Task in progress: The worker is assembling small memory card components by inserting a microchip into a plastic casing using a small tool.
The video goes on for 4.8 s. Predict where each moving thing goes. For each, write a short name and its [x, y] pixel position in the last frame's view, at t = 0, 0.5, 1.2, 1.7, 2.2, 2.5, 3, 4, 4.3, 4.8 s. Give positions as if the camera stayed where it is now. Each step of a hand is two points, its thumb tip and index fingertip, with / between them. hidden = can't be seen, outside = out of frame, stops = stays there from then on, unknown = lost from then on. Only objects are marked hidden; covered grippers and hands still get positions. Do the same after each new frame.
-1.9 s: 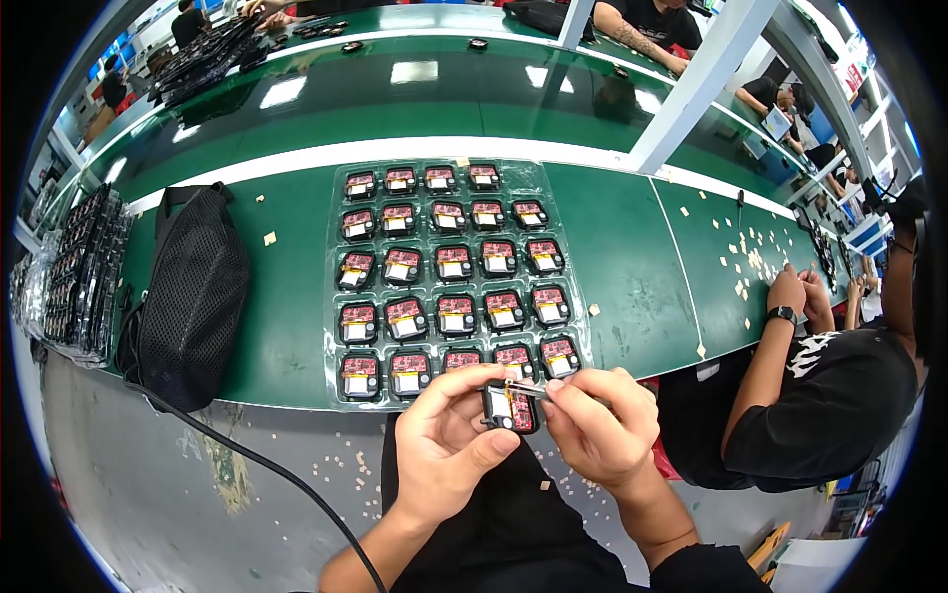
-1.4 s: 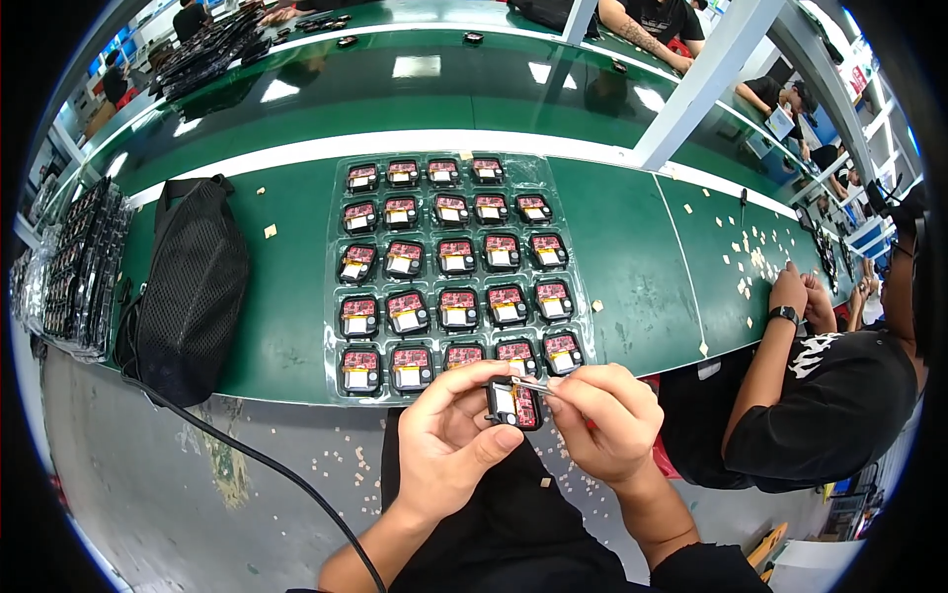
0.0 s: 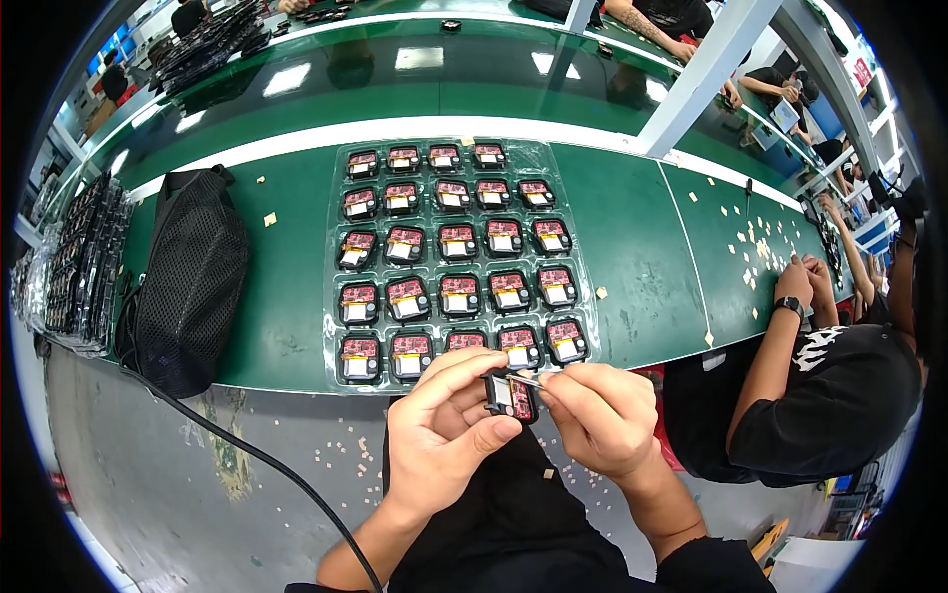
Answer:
small black casing with red circuit board: [511, 396] [523, 270] hidden hidden hidden hidden hidden [522, 161] stops
metal tweezers: [533, 382] [629, 283] [617, 299] [614, 299] [614, 298] [613, 298] [611, 300] [608, 291] stops
left hand: [518, 423]/[501, 356] [545, 308]/[515, 240] [521, 160]/[524, 154] [509, 170]/[526, 159] [530, 171]/[532, 157] [530, 162]/[534, 148] [530, 184]/[520, 171] unknown
right hand: [546, 392]/[552, 379] [626, 292]/[630, 283] [612, 299]/[617, 289] stops

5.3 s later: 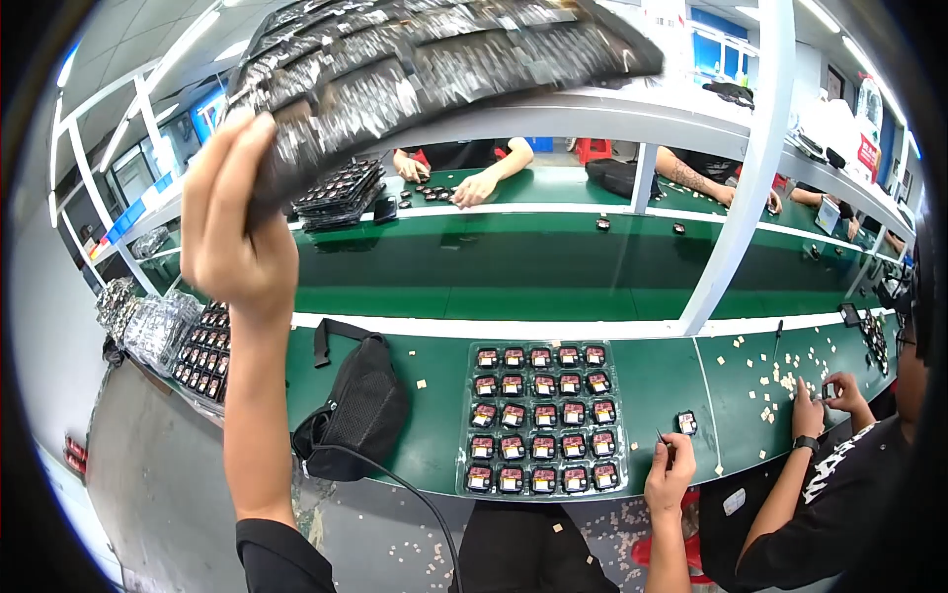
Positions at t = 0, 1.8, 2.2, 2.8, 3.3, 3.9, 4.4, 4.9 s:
metal tweezers: [664, 443] hidden hidden [597, 536] [567, 526] [565, 527] [561, 523] [588, 512]
black plastic compartment tray: [430, 74] [544, 419] stops
small black casing with red circuit board: [686, 423] [674, 422] [646, 471] [551, 544] [545, 530] [544, 530] [544, 528] [513, 529]
left hand: [257, 161]/[262, 119] [564, 561]/[567, 555] [580, 549]/[585, 531] [533, 553]/[563, 521] [544, 555]/[539, 509] [547, 554]/[541, 509] [547, 548]/[540, 505] [527, 559]/[503, 518]
right hand: [662, 442]/[665, 439] [659, 424]/[679, 404] [636, 491]/[659, 448] [582, 550]/[585, 523] [581, 532]/[578, 519] [570, 533]/[573, 519] [568, 528]/[570, 519] [587, 515]/[593, 502]

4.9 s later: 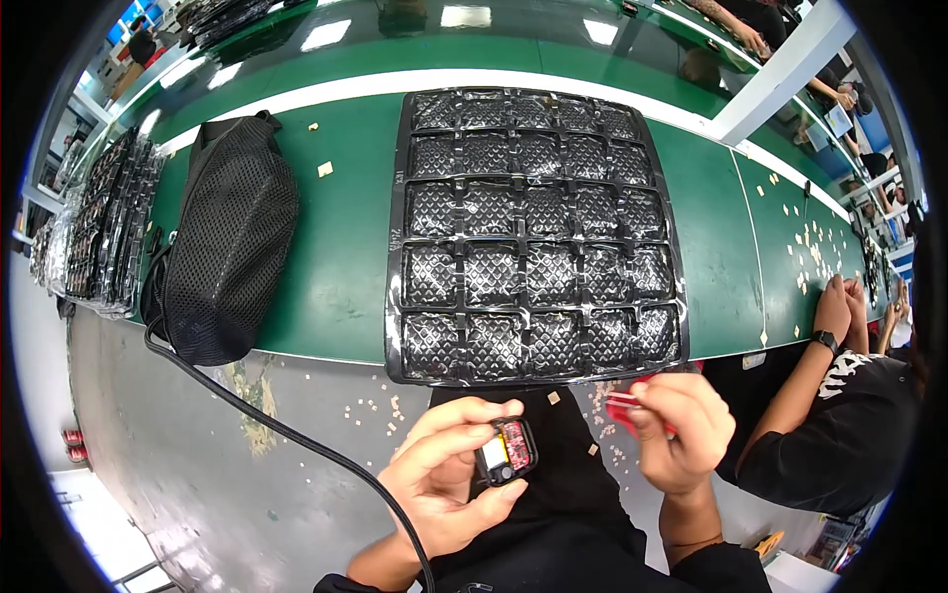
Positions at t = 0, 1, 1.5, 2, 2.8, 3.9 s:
metal tweezers: [625, 400] [686, 330] [701, 291] [696, 255] [690, 281] [715, 290]
small black casing with red circuit board: [507, 451] [428, 334] stops
left hand: [531, 495]/[484, 427] [426, 367]/[424, 349] [441, 381]/[418, 349] [338, 246]/[343, 218] [345, 278]/[348, 250] [349, 284]/[351, 257]
right hand: [621, 403]/[636, 385] [674, 329]/[685, 313] [699, 302]/[703, 286] [696, 266]/[691, 254] [674, 295]/[684, 271] [687, 280]/[697, 278]

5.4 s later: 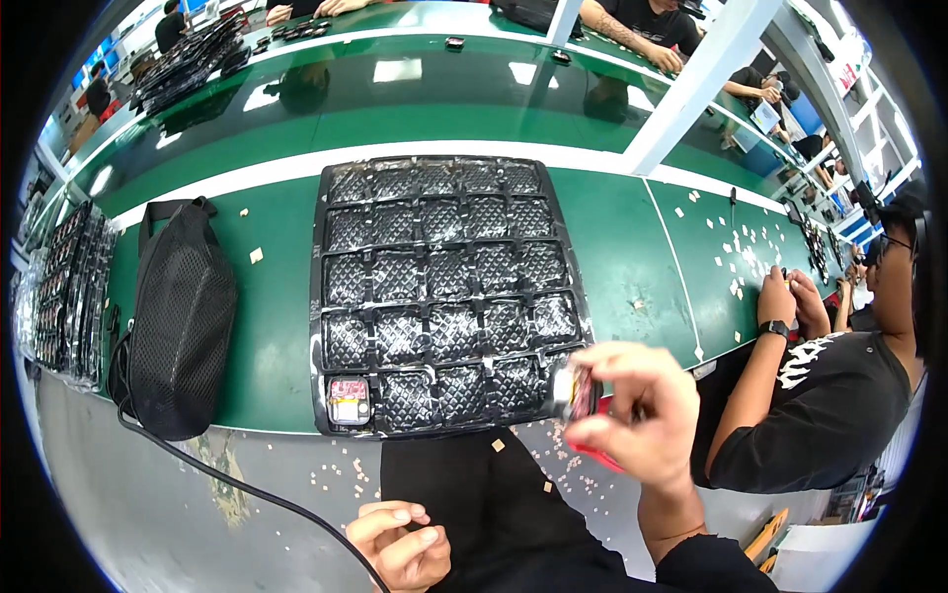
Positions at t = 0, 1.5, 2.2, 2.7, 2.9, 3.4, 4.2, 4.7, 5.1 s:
metal tweezers: hidden [467, 472] [479, 471] [478, 465] [473, 466] [477, 467] [483, 458] stops
small black casing with red circuit board: [572, 391] [430, 493] [431, 493] [432, 489] [432, 489] [440, 489] [454, 479] stops
left hand: [442, 530]/[429, 527] [461, 524]/[422, 454] [448, 526]/[425, 452] [459, 518]/[421, 450] [451, 521]/[426, 450] [463, 519]/[431, 449] [477, 507]/[442, 442] [480, 505]/[447, 443] [470, 506]/[445, 439]
right hand: [558, 436]/[595, 369] [487, 473]/[485, 459] [481, 474]/[481, 458] [485, 465]/[486, 449] [482, 470]/[481, 453] [484, 466]/[493, 456] [490, 462]/[493, 451] [495, 458]/[500, 450] [498, 457]/[499, 447]

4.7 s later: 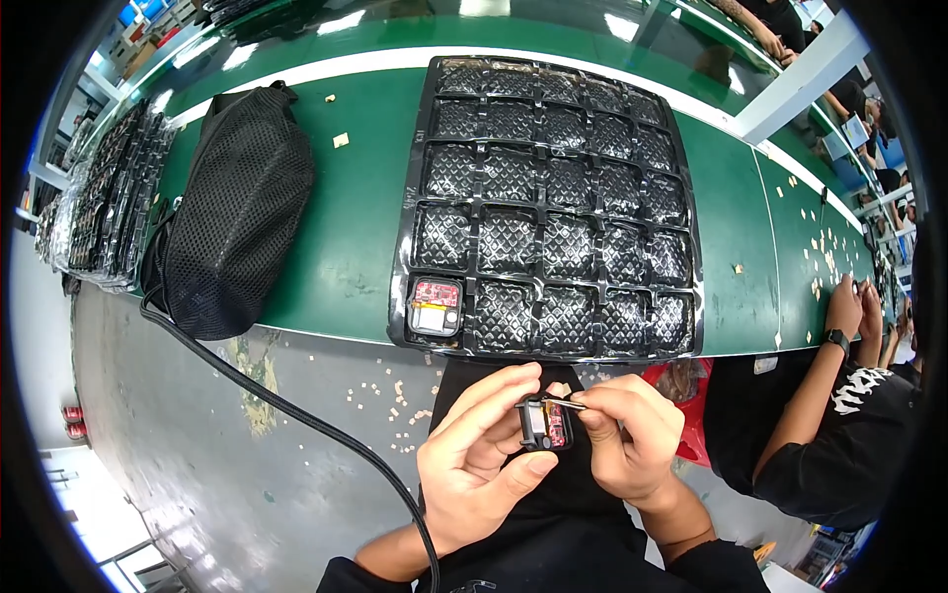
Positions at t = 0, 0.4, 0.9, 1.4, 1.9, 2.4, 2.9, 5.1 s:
metal tweezers: [569, 403] [568, 403] [565, 403] [557, 407] [718, 313] [760, 257] hidden [585, 403]
small black casing with red circuit board: [545, 424] [540, 425] [538, 426] [534, 430] [507, 326] [508, 324] stops
small black casing with red circuit board: hidden hidden hidden [759, 237] [759, 237] [755, 239] [734, 310] [568, 426]
left hand: [552, 456]/[531, 377] [551, 457]/[526, 373] [550, 459]/[525, 375] [540, 462]/[522, 383] [518, 356]/[500, 329] [505, 368]/[497, 344] [590, 429]/[567, 391] [565, 467]/[551, 372]
right hand: [574, 404]/[583, 396] [575, 403]/[583, 391] [573, 407]/[582, 394] [572, 409]/[576, 396] [718, 320]/[724, 312] [750, 250]/[764, 243] [708, 339]/[736, 313] [589, 406]/[605, 391]

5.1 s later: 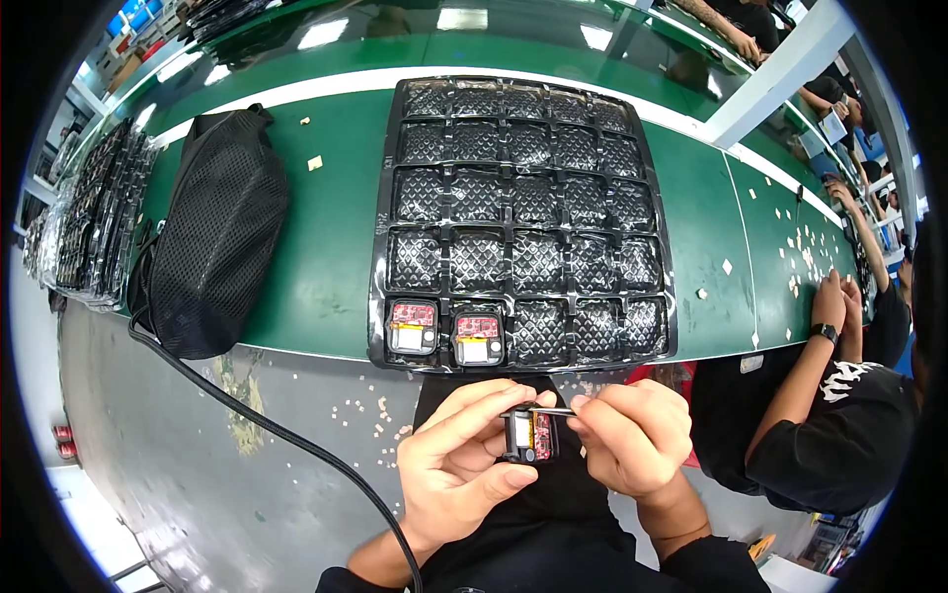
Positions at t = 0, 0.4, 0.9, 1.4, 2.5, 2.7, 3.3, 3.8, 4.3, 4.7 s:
metal tweezers: [557, 412] [557, 409] [682, 291] [668, 291] [678, 257] [674, 258] [671, 256] [682, 257] stops
small black casing with red circuit board: [532, 434] [539, 431] [552, 345] [540, 331] stops
left hand: [538, 474]/[520, 384] [544, 473]/[525, 386] [554, 379]/[539, 359] [551, 380]/[545, 350] [591, 460]/[601, 450] [587, 459]/[595, 446] [592, 459]/[595, 449] [591, 465]/[597, 451] [587, 463]/[589, 450] [587, 459]/[590, 445]
right hand: [561, 414]/[575, 400] [568, 412]/[579, 395] [685, 298]/[682, 288] [669, 300]/[669, 289] [680, 261]/[675, 266] [677, 266]/[675, 271] [677, 267]/[672, 271] [686, 269]/[679, 269] stops

